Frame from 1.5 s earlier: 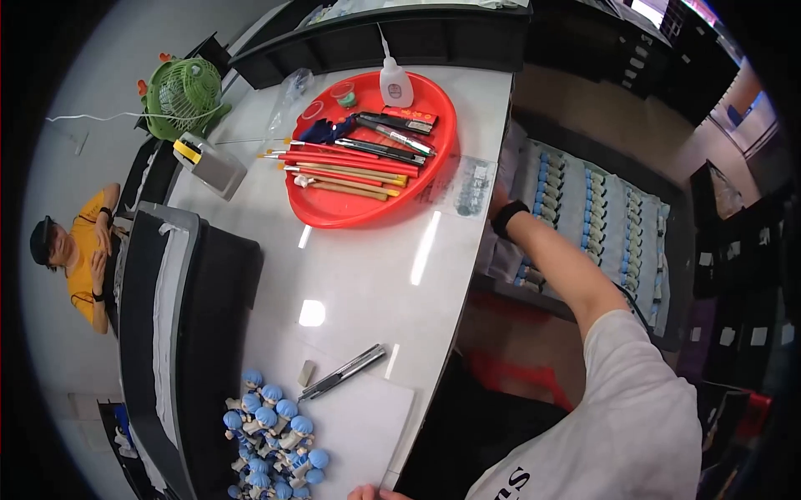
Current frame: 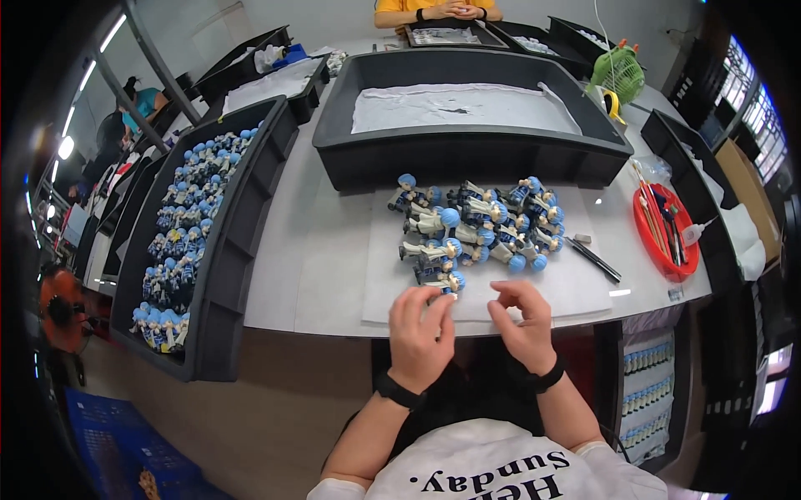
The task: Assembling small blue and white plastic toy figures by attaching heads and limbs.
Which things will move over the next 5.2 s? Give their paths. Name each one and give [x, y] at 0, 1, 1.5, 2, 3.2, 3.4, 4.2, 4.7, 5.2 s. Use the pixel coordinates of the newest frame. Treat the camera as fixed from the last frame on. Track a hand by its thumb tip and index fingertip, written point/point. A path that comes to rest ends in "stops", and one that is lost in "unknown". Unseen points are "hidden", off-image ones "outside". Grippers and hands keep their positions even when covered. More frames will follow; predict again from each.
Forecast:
blue-haired toy figure: [442, 282] [477, 285] [475, 295] [473, 291] [477, 297] [478, 296] [651, 337] hidden hidden
left hand: [451, 314]/[456, 301] [456, 283]/[463, 270] [465, 295]/[467, 279] [459, 299]/[457, 271] [469, 308]/[473, 282] [467, 309]/[469, 282] [442, 301]/[440, 280] stops
right hand: [497, 304]/[499, 286] [486, 302]/[491, 264] [478, 311]/[488, 274] [478, 306]/[489, 270] [478, 314]/[497, 266] [479, 309]/[490, 279] [648, 341]/[652, 338] [603, 349]/[607, 348] [600, 351]/[601, 340]

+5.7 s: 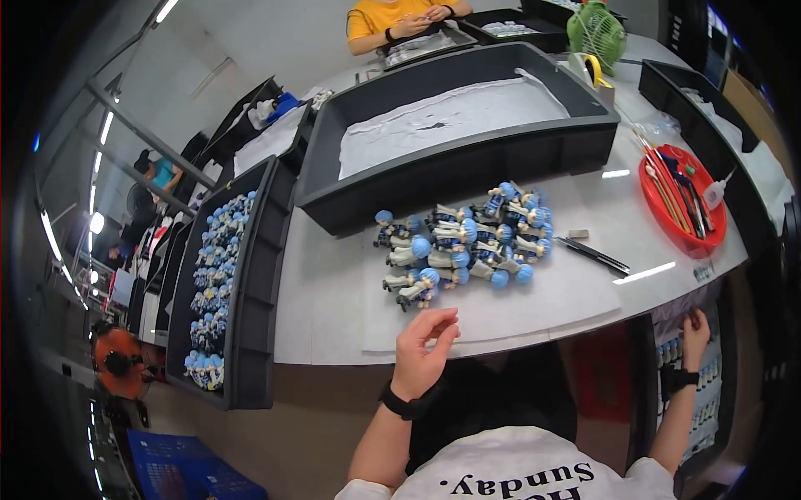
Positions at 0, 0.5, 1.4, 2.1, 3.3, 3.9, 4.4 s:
blue-haired toy figure: [418, 286] [427, 278] [465, 319] [466, 313] [465, 311] [466, 317] [695, 309]
left hand: [453, 327]/[452, 310] [436, 290]/[423, 267] [441, 311]/[451, 294] [453, 323]/[448, 294] [452, 318]/[454, 296] [456, 332]/[449, 303] [433, 323]/[431, 301]
right hand: [684, 318]/[687, 310] [530, 320]/[530, 307] [477, 342]/[472, 300] [480, 332]/[482, 285] [482, 338]/[485, 290] [481, 327]/[478, 307] [692, 319]/[698, 310]

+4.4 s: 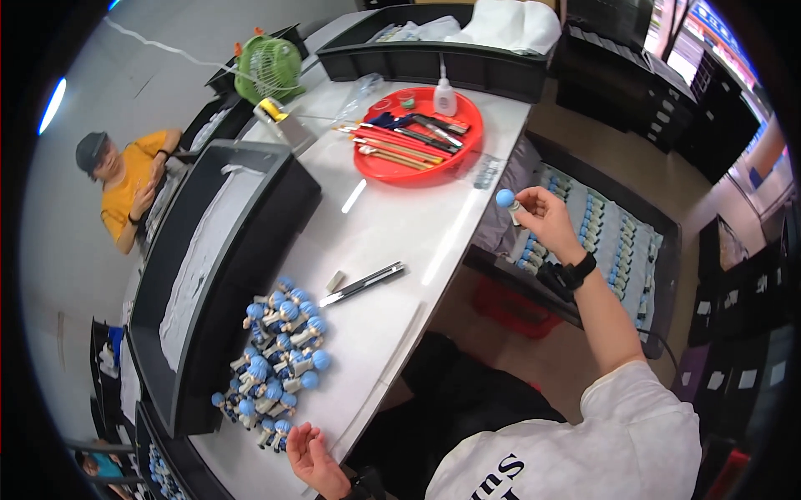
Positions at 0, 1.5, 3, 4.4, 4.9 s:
blue-haired toy figure: [280, 435] [280, 435] [308, 424] [309, 419] [316, 427]
left hand: [314, 441]/[298, 428] [318, 436]/[301, 427] [306, 425]/[297, 412] [314, 428]/[294, 412] [335, 425]/[314, 416]
right hand: [517, 217]/[515, 204] [464, 252]/[462, 247] [338, 429]/[311, 404] [338, 416]/[312, 394] [335, 414]/[308, 395]

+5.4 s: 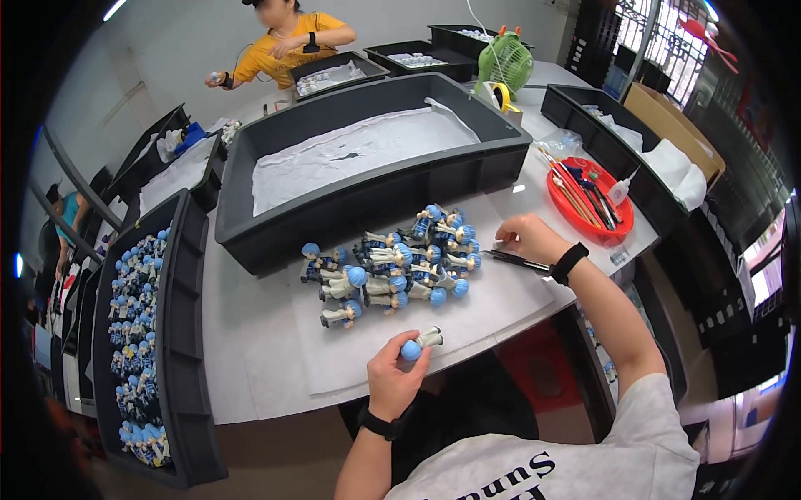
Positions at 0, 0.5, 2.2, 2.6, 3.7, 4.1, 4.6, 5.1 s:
small red and grey sanding block: [504, 237] [480, 270] [445, 333] [441, 336] [442, 334] [445, 333] stops
right hand: [510, 244]/[503, 238] [486, 273]/[478, 264] [450, 327]/[455, 320] [448, 327]/[454, 325] [450, 327]/[453, 326] [452, 328]/[455, 326] stops

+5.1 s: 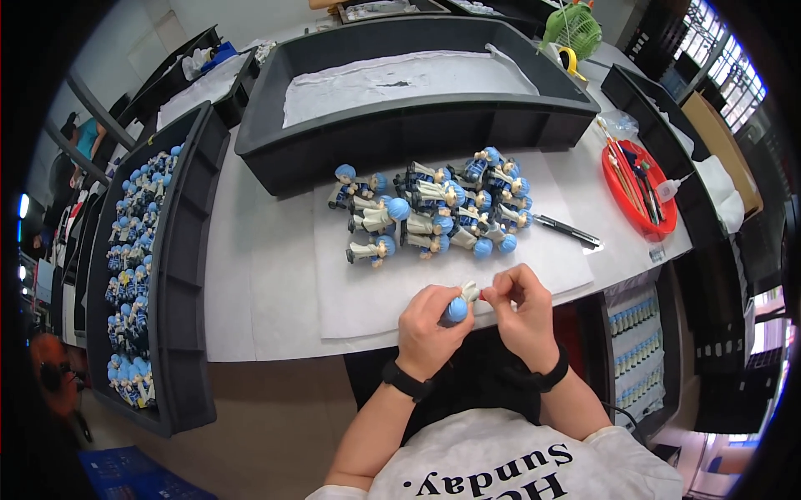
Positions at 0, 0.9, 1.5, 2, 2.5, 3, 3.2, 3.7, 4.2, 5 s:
blue-haired toy figure: [464, 301] [463, 314] [467, 323] [466, 320] [469, 310] [455, 298] [451, 296] [464, 307] [471, 312] [516, 323]
small red and grey sanding block: [483, 295] [495, 306] [484, 315] [497, 305] [489, 297] [533, 236] [545, 217] [567, 180] [546, 200] [546, 200]
left hand: [466, 305]/[457, 291] [466, 318]/[459, 302] [468, 326]/[461, 311] [469, 325]/[458, 307] [474, 315]/[466, 296] [468, 308]/[453, 282] [460, 306]/[448, 281] [472, 319]/[460, 293] [480, 325]/[474, 297] [493, 334]/[496, 307]
right hand: [487, 287]/[497, 289] [499, 298]/[520, 301] [480, 314]/[493, 293] [493, 308]/[504, 287] [493, 287]/[511, 269] [533, 263]/[547, 250] [562, 245]/[572, 235] [564, 189]/[565, 181] [546, 189]/[550, 178] [537, 330]/[527, 309]

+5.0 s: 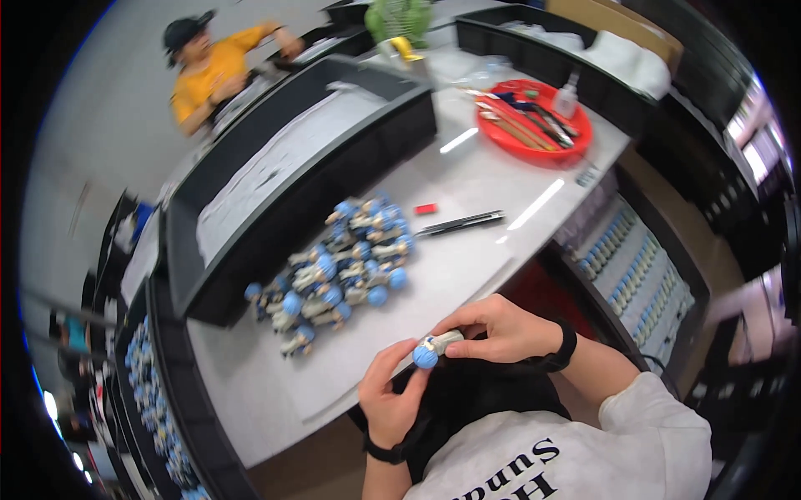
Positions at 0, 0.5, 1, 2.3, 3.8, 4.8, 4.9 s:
blue-haired toy figure: [436, 349] [595, 230] [576, 253] hidden hidden hidden hidden
blue-haired toy figure: [387, 274] [387, 274] [387, 274] [385, 277] [377, 360] stops
left hand: [424, 366]/[410, 343] [399, 358]/[396, 343] [395, 358]/[393, 345] [381, 374]/[377, 364] [351, 367]/[350, 340] [360, 366]/[350, 339] [362, 365]/[352, 339]
right hand: [454, 348]/[439, 332] [595, 237]/[599, 235] [572, 255]/[578, 250] [396, 287]/[377, 269] [400, 367]/[389, 353] [401, 377]/[397, 336] [400, 378]/[396, 337]

